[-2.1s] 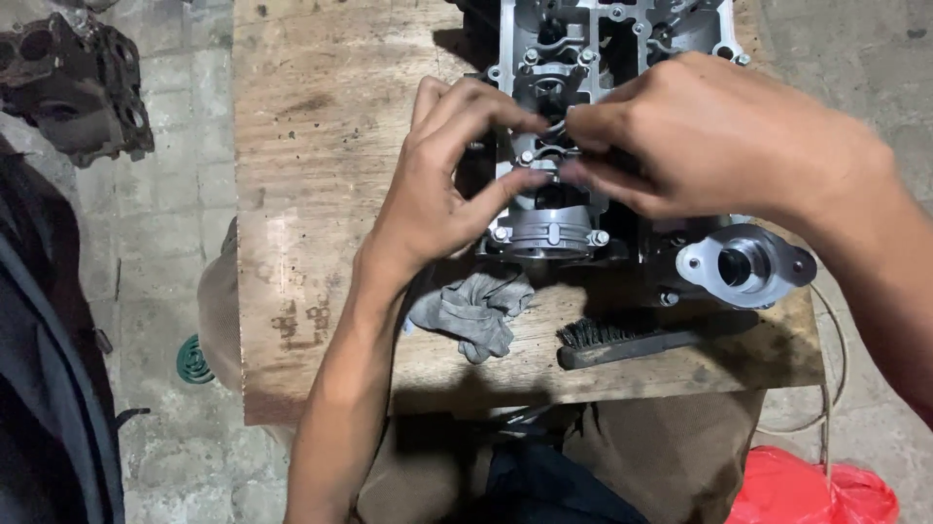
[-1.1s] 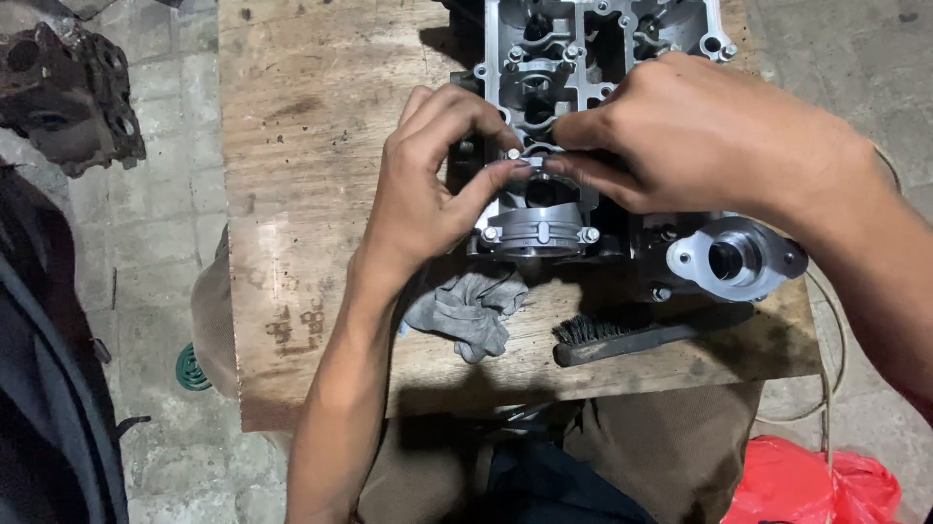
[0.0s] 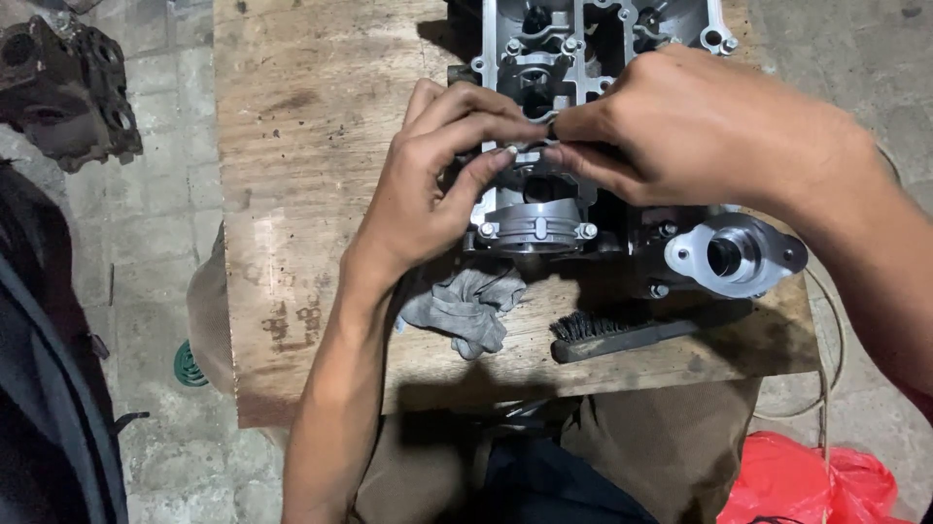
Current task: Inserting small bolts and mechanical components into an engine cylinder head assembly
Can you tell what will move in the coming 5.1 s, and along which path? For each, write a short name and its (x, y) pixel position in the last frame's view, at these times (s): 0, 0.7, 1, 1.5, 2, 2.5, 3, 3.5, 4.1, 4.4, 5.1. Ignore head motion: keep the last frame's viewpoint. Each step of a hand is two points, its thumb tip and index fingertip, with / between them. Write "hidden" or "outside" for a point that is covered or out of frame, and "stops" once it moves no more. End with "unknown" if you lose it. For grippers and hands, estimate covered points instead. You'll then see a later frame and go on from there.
left hand: (514, 160)/(532, 138) (523, 170)/(522, 125) (515, 159)/(521, 136) (517, 165)/(519, 156) (521, 164)/(518, 139) (502, 160)/(518, 148) (521, 173)/(513, 134) (505, 163)/(511, 158) (521, 171)/(519, 129) stops

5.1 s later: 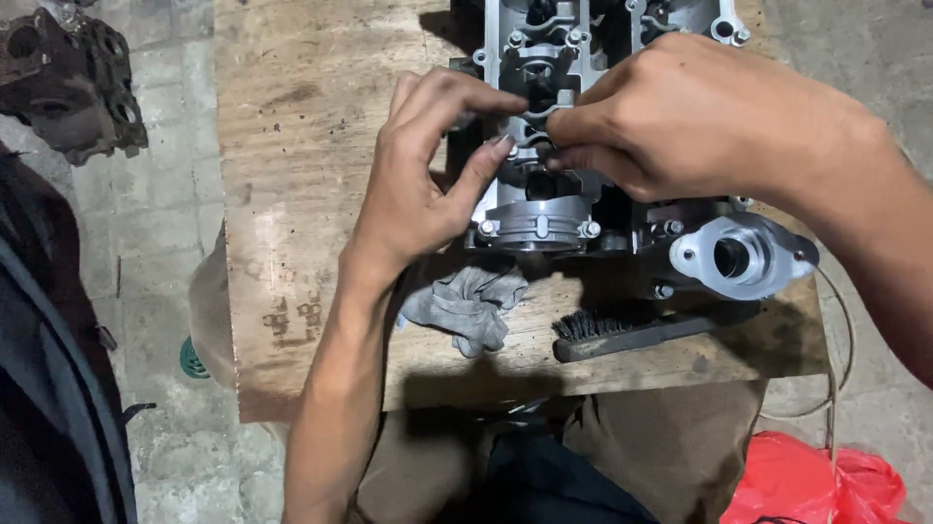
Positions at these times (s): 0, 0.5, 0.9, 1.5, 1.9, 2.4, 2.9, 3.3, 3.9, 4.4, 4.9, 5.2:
left hand: (508, 146)/(519, 123) (515, 148)/(523, 133) (412, 81)/(430, 44) (403, 75)/(405, 54) (401, 77)/(404, 66) (458, 102)/(457, 94) (658, 190)/(652, 142) (654, 176)/(673, 141) (656, 172)/(689, 149) (676, 181)/(682, 121) (654, 164)/(663, 142) (659, 160)/(659, 144)
right hand: (590, 151)/(593, 141) (587, 134)/(600, 119) (524, 163)/(489, 135) (512, 144)/(509, 123) (510, 157)/(524, 133) (550, 128)/(614, 118) (756, 185)/(739, 151) (709, 176)/(750, 143) (723, 171)/(754, 154) (735, 171)/(749, 134) (704, 169)/(745, 151) (702, 166)/(742, 148)

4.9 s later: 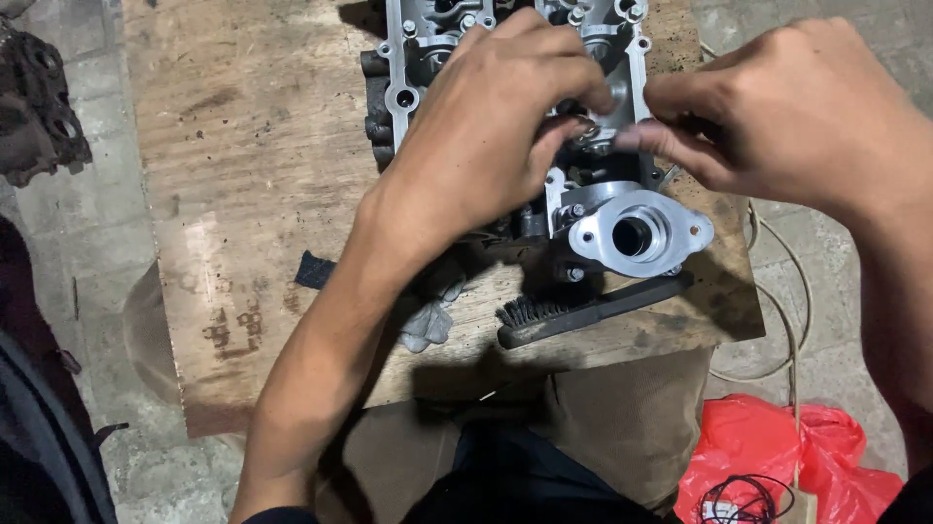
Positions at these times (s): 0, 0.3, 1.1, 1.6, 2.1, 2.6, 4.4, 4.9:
left hand: (582, 135)/(585, 112) (586, 131)/(581, 113) (594, 149)/(592, 103) (565, 137)/(590, 111) (565, 137)/(590, 105) (582, 151)/(605, 105) unknown
right hand: (642, 136)/(682, 114) (638, 133)/(677, 111) (659, 137)/(674, 96) (635, 143)/(668, 107) (671, 143)/(672, 98) (661, 129)/(673, 116) (555, 142)/(596, 108) (577, 137)/(608, 117)

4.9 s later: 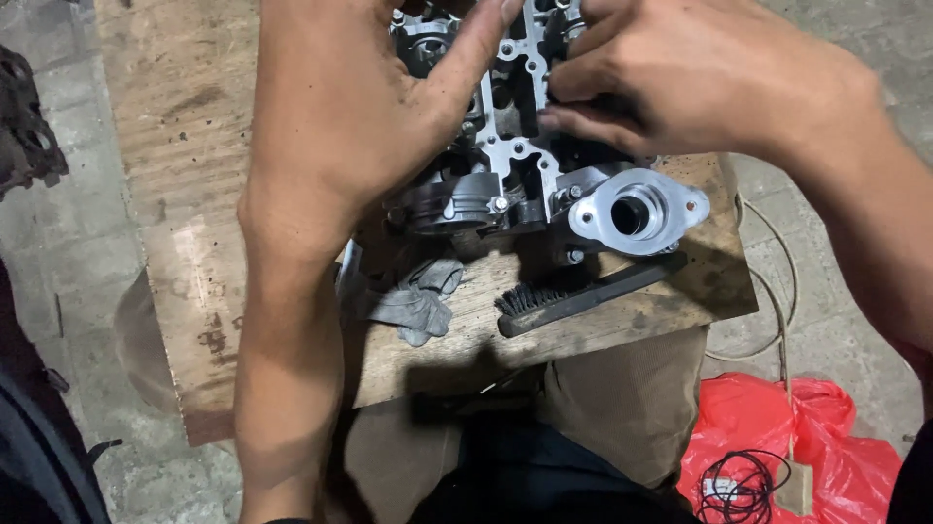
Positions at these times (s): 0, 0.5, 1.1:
right hand: (566, 124)/(596, 103) (583, 133)/(611, 100) (589, 137)/(601, 104)

